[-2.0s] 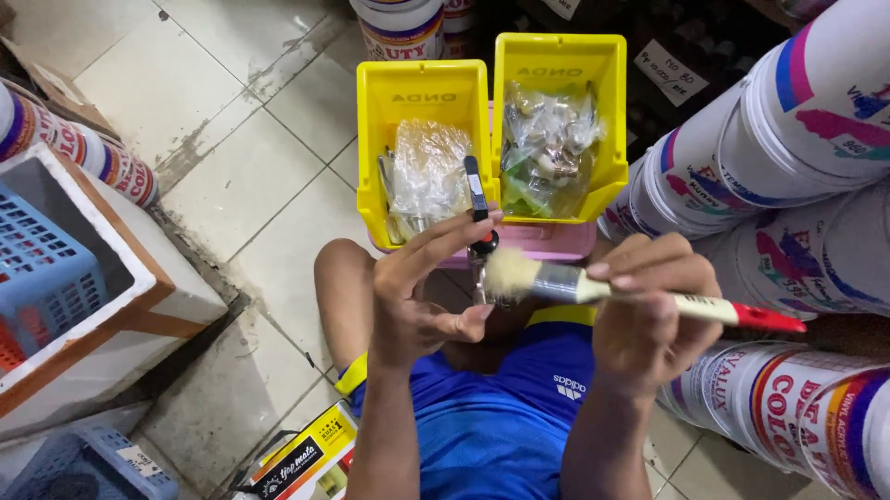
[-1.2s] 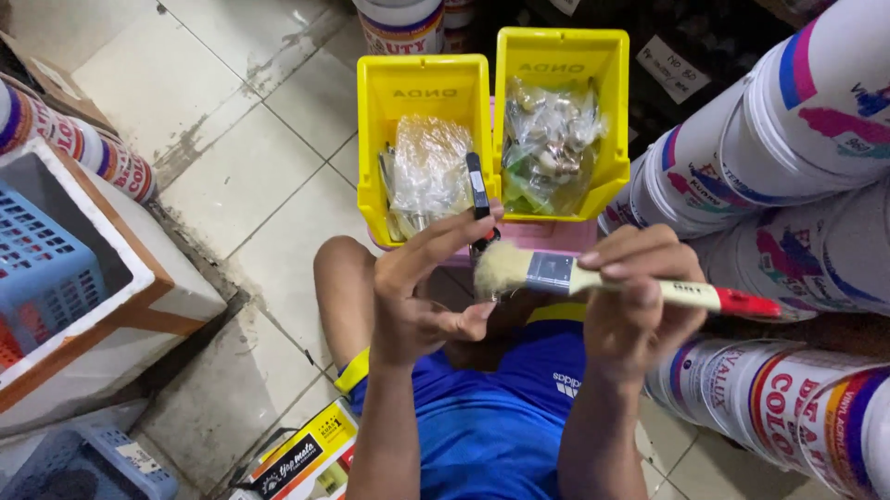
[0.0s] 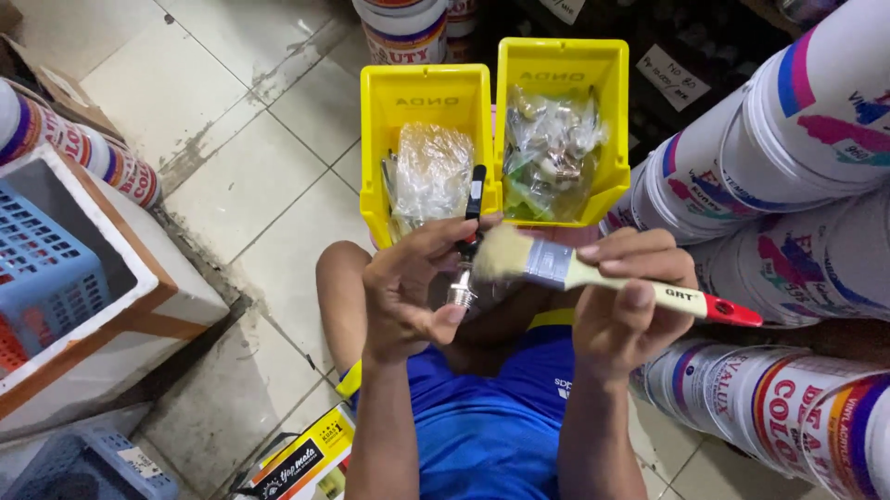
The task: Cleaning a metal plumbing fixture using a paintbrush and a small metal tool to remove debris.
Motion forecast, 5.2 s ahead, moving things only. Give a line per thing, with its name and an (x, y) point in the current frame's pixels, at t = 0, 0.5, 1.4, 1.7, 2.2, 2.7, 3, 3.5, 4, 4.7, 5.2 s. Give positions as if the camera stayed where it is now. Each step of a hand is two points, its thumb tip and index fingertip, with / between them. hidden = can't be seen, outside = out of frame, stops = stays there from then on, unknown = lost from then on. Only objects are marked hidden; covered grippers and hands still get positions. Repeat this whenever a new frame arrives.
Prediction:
chrome tap with black lever: (469, 247) (474, 241) (486, 255) (491, 261) (484, 264) (469, 259) (477, 264) (477, 250) (490, 248) (490, 240) (495, 219)
paintbrush with red-tipped handle: (615, 279) (613, 277) (637, 277) (649, 274) (637, 287) (636, 252) (637, 262) (642, 309) (626, 280) (614, 287) (614, 252)
left hand: (478, 316)/(475, 222) (485, 312)/(478, 217) (485, 328)/(492, 236) (475, 335)/(479, 237) (447, 327)/(476, 252) (427, 317)/(465, 245) (439, 334)/(469, 253) (473, 320)/(470, 234) (499, 328)/(472, 230) (507, 309)/(482, 232) (522, 289)/(482, 209)
right hand: (642, 278)/(611, 272) (638, 284)/(612, 270) (683, 291)/(661, 267) (682, 286)/(665, 262) (678, 297)/(653, 277) (646, 253)/(638, 238) (647, 262)/(640, 246) (674, 333)/(650, 298) (638, 289)/(622, 271) (619, 300)/(614, 276) (620, 252)/(602, 245)

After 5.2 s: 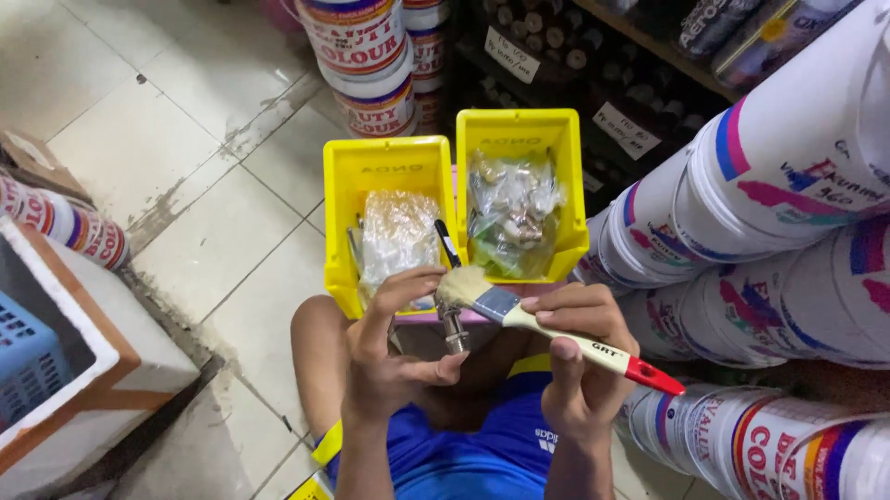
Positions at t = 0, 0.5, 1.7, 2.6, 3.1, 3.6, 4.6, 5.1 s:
chrome tap with black lever: (448, 294) (457, 264) (454, 276) (456, 278) (453, 283) (453, 294) (455, 291) (440, 297)
paintbrush with red-tipped handle: (553, 331) (556, 291) (568, 305) (573, 304) (582, 323) (572, 335) (587, 359) (560, 341)
left hand: (477, 361)/(433, 287) (481, 324)/(446, 262) (481, 348)/(422, 274) (488, 353)/(435, 280) (483, 344)/(433, 283) (491, 368)/(434, 294) (491, 356)/(432, 291) (479, 367)/(410, 299)
right hand: (557, 333)/(544, 322) (552, 289)/(540, 282) (574, 311)/(556, 302) (584, 316)/(561, 297) (599, 331)/(571, 317) (580, 348)/(558, 324) (602, 382)/(595, 349) (575, 360)/(566, 331)

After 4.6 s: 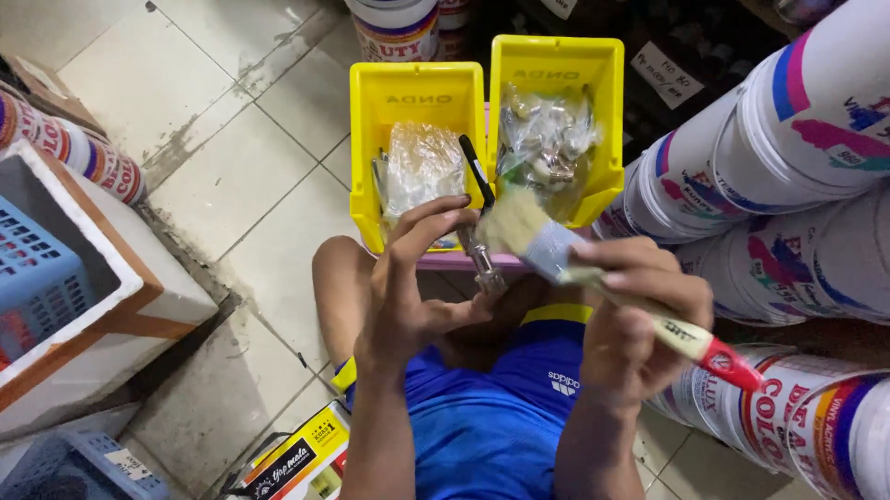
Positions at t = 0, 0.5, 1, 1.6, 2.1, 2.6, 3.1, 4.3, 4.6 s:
chrome tap with black lever: (476, 225) (461, 228) (459, 226) (481, 195) (490, 169) (484, 166) (484, 167) (488, 167) (497, 173)
paintbrush with red-tipped handle: (615, 292) (586, 274) (609, 298) (622, 236) (612, 187) (597, 180) (600, 187) (620, 199) (618, 201)
left hand: (509, 294)/(453, 222) (498, 302)/(431, 227) (485, 304)/(446, 212) (514, 252)/(449, 181) (507, 235)/(470, 158) (511, 234)/(460, 157) (512, 238)/(462, 164) (519, 238)/(465, 164) (524, 246)/(473, 169)
right hand: (630, 313)/(623, 282) (602, 292)/(592, 266) (628, 306)/(606, 290) (656, 242)/(605, 235) (626, 184)/(602, 179) (607, 180)/(585, 179) (614, 189)/(594, 184) (642, 200)/(616, 195) (636, 203)/(610, 195)

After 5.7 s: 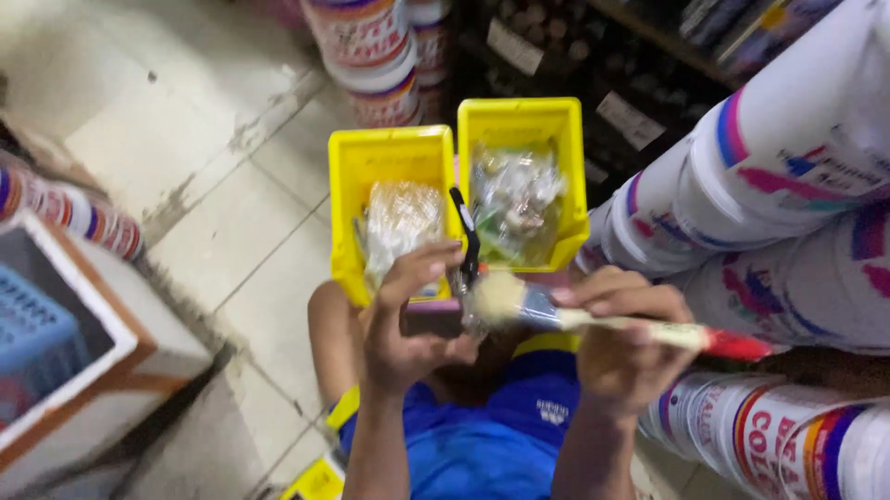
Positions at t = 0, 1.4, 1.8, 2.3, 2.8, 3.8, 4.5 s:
chrome tap with black lever: (469, 267) (395, 254) (391, 242) (380, 253) (383, 256) (399, 273) (394, 266)
paintbrush with red-tipped handle: (612, 322) (504, 324) (483, 295) (471, 302) (491, 296) (548, 296) (475, 355)
left hand: (491, 345)/(441, 273) (355, 311)/(374, 241) (357, 292)/(382, 216) (358, 287)/(367, 220) (365, 282)/(372, 226) (389, 300)/(391, 246) (373, 293)/(386, 235)
right hand: (638, 327)/(607, 311) (518, 340)/(507, 311) (491, 303)/(473, 276) (476, 319)/(457, 310) (499, 316)/(475, 315) (541, 338)/(526, 322) (491, 396)/(473, 389)

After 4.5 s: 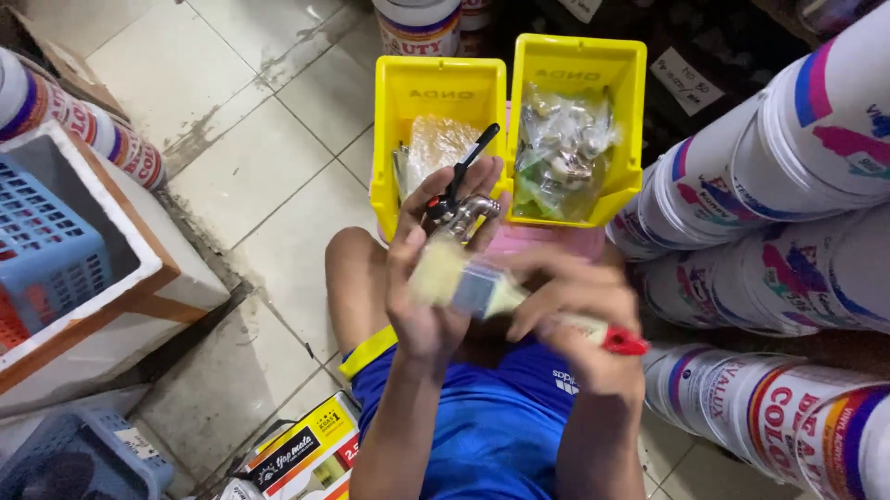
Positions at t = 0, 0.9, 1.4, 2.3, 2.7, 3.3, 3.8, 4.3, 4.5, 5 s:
chrome tap with black lever: (451, 206) (419, 207) (398, 203) (415, 201) (411, 209) (416, 211) (404, 213) (414, 215) (423, 218) (427, 210)
paintbrush with red-tipped handle: (526, 306) (537, 275) (522, 276) (526, 279) (521, 284) (531, 262) (517, 285) (529, 292) (547, 270) (526, 288)
left hand: (425, 232)/(445, 171) (399, 238)/(403, 167) (381, 236)/(380, 163) (394, 233)/(402, 166) (388, 241)/(396, 174) (388, 244)/(403, 176) (367, 246)/(382, 175) (397, 246)/(400, 179) (397, 249)/(409, 180) (396, 250)/(420, 181)
right hand: (542, 347)/(519, 341) (551, 302)/(533, 308) (538, 302)/(514, 303) (543, 299)/(515, 300) (533, 312)/(509, 315) (537, 301)/(517, 301) (524, 317)/(508, 319) (533, 330)/(518, 325) (545, 297)/(527, 294) (529, 328)/(499, 319)

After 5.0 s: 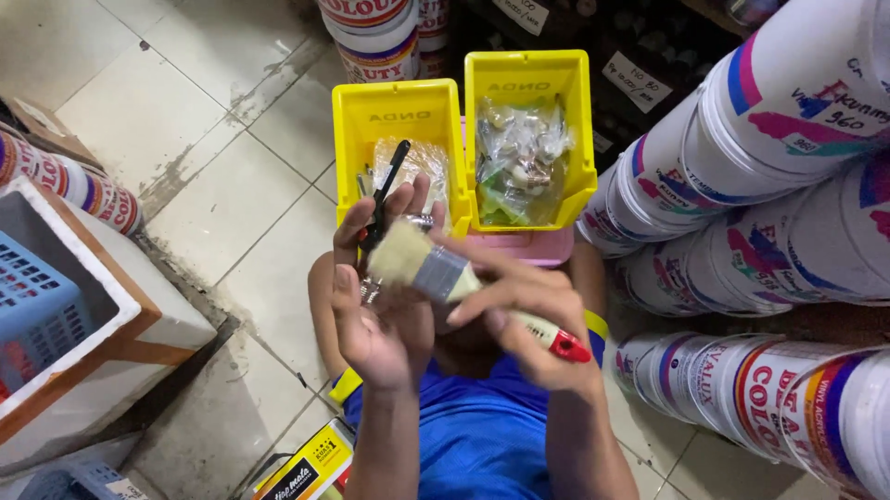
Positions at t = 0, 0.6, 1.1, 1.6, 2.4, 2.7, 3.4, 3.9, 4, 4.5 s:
chrome tap with black lever: (380, 229) (378, 227) (376, 231) (366, 235) (380, 231) (387, 229) (413, 217) (406, 223) (409, 222) (395, 227)
paintbrush with red-tipped handle: (480, 294) (483, 290) (485, 308) (500, 267) (491, 306) (491, 308) (533, 283) (533, 281) (539, 283) (524, 298)
left hand: (353, 269)/(370, 203) (346, 270)/(369, 199) (343, 268)/(363, 202) (327, 269)/(347, 200) (359, 269)/(365, 199) (374, 268)/(374, 192) (411, 277)/(385, 169) (388, 277)/(385, 217) (406, 281)/(393, 237) (380, 289)/(379, 188)
right hand: (485, 332)/(458, 327) (493, 325)/(464, 324) (503, 338)/(473, 344) (508, 291)/(479, 288) (512, 334)/(486, 342) (504, 336)/(480, 345) (543, 285)/(525, 284) (569, 297)/(526, 267) (588, 293)/(540, 266) (584, 312)/(514, 313)

